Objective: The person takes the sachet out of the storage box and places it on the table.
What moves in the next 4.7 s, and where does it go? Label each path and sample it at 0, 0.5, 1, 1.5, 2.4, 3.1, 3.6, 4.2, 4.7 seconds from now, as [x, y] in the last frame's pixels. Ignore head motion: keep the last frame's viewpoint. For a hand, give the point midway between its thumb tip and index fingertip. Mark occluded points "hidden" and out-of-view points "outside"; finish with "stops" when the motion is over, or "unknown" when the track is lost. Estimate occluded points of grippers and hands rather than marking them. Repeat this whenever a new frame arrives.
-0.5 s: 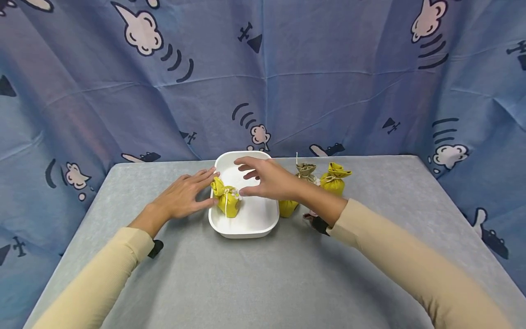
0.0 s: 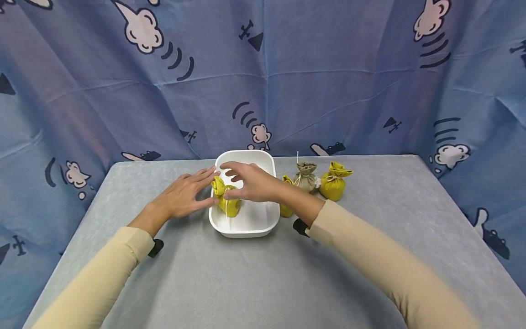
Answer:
yellow drawstring sachet: [228, 201] [228, 201] [228, 201] [228, 202] [232, 201] [258, 198] [281, 199] [295, 215] [295, 228]
right hand: [231, 182] [225, 184] [222, 188] [221, 189] [233, 187] [261, 183] [285, 183] [300, 197] [301, 209]

